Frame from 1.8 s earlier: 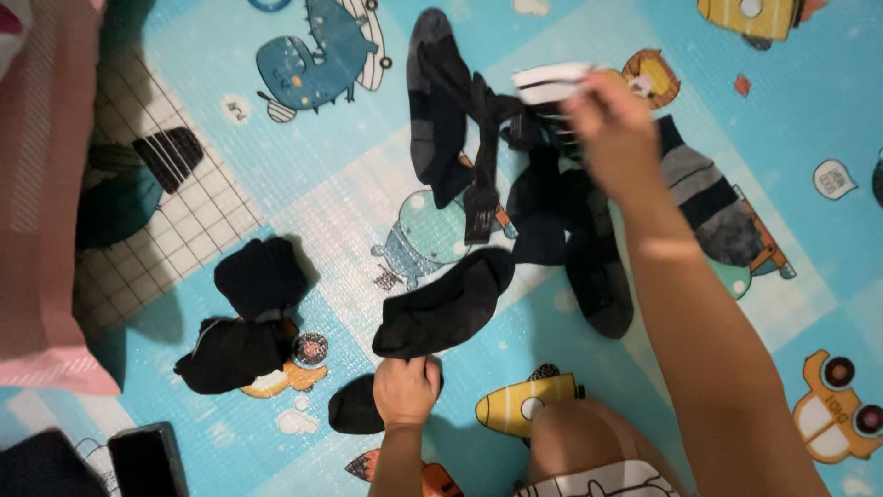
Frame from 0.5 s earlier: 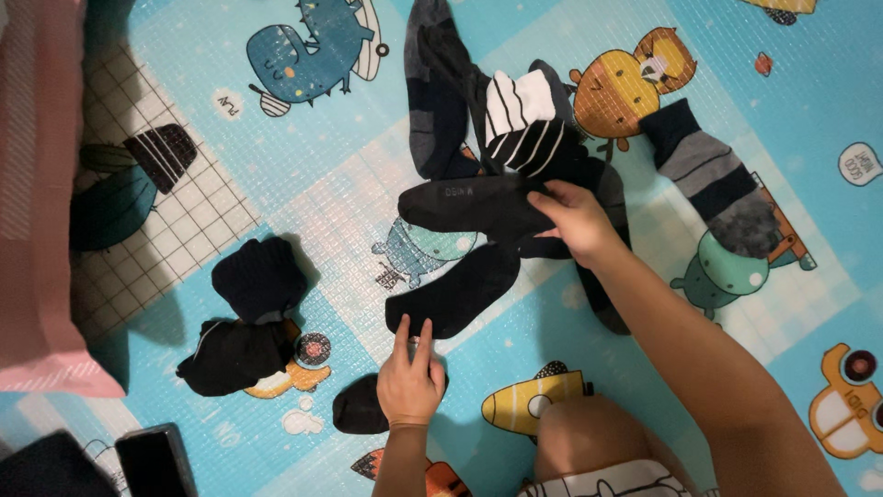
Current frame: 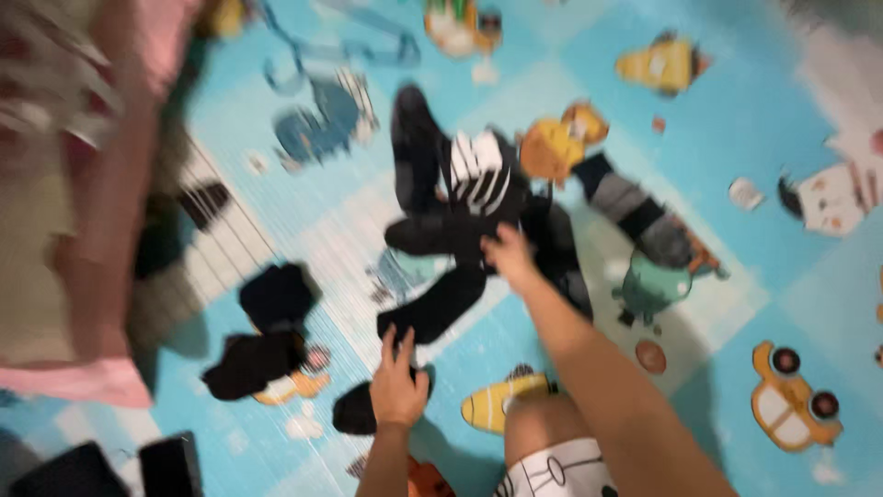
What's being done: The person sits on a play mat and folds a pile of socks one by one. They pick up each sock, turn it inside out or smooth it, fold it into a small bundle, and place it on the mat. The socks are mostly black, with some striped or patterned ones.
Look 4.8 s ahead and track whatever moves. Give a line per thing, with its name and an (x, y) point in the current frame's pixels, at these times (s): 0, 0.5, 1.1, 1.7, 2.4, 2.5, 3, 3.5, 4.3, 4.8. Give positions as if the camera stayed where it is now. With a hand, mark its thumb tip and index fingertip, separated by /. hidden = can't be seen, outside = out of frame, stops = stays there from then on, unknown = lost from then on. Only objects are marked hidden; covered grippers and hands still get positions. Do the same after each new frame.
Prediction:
plain black sock: (359, 409) (396, 361) outside outside outside outside outside outside outside outside
black sock with gray lettering: (441, 235) (497, 293) outside outside outside outside (387, 445) outside outside outside
left hand: (417, 364)/(409, 324) (392, 343)/(381, 339) outside outside outside outside outside outside outside outside
right hand: (483, 233)/(486, 225) (514, 294)/(502, 280) (444, 489)/(440, 467) outside outside outside/(293, 464) (324, 403)/(302, 390) outside (318, 487)/(300, 495) (355, 496)/(333, 480)

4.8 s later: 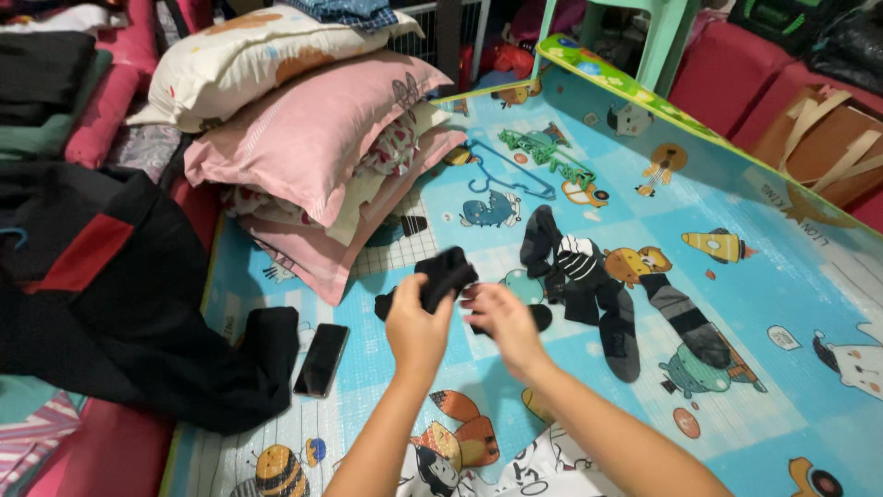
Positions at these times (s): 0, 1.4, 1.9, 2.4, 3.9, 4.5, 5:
plain black sock: (441, 280) (428, 312) (434, 307) (452, 322) (450, 324) (453, 318) (455, 313)
black sock with gray lettering: (450, 272) (433, 309) (439, 306) (455, 323) (415, 332) (495, 260) (509, 253)
navy sock with gray heel and toe: (617, 331) (617, 331) (617, 331) (617, 331) (617, 331) (617, 331) (621, 295)
left hand: (451, 291)/(429, 280) (433, 317)/(437, 322) (417, 318)/(419, 301) (454, 318)/(445, 309) (464, 352)/(445, 323) (497, 290)/(474, 271) (504, 371)/(501, 360)
right hand: (487, 287)/(475, 284) (450, 321)/(439, 300) (445, 318)/(439, 311) (469, 311)/(473, 326) (467, 331)/(463, 332) (548, 327)/(550, 318) (604, 345)/(612, 341)

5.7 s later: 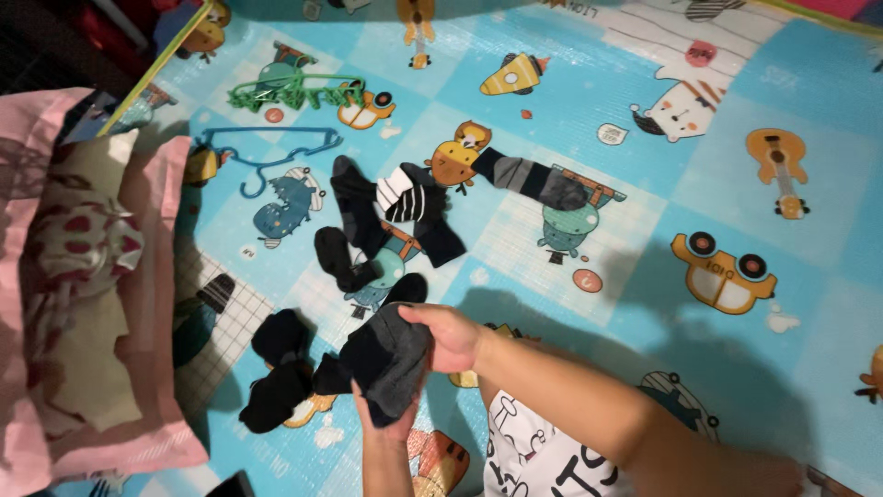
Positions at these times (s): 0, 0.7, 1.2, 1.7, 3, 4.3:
navy sock with gray heel and toe: (386, 359) (391, 307) (401, 299) stops
navy sock with gray bands: (530, 179) (530, 179) (512, 158) (444, 323) (314, 423) (374, 333)
left hand: (356, 357)/(384, 336) (350, 359)/(325, 351) (346, 360)/(345, 353) (390, 369)/(410, 365) (302, 396)/(310, 368) (385, 397)/(377, 387)
right hand: (403, 305)/(379, 322) (522, 217)/(521, 203) (545, 196)/(552, 187) (491, 270)/(478, 263) (423, 405)/(412, 393) (385, 251)/(373, 240)

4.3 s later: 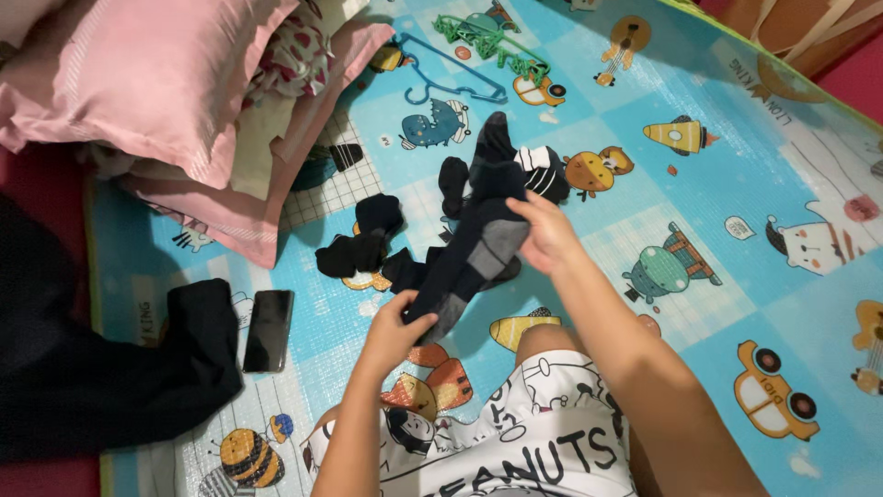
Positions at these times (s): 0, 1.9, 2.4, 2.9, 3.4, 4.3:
navy sock with gray bands: (472, 255) (458, 278) (458, 278) (458, 278) (461, 286) (466, 260)
dark navy sock: hidden (550, 211) (533, 194) (481, 246) (490, 248) (490, 248)
left hand: (437, 319)/(432, 308) (388, 332)/(352, 333) (398, 328)/(361, 326) (401, 327)/(365, 326) (400, 330)/(364, 329) (396, 339)/(356, 335)
right hand: (512, 200)/(504, 187) (552, 219)/(556, 207) (551, 196)/(544, 176) (491, 253)/(489, 244) (497, 281)/(480, 263) (504, 270)/(492, 243)

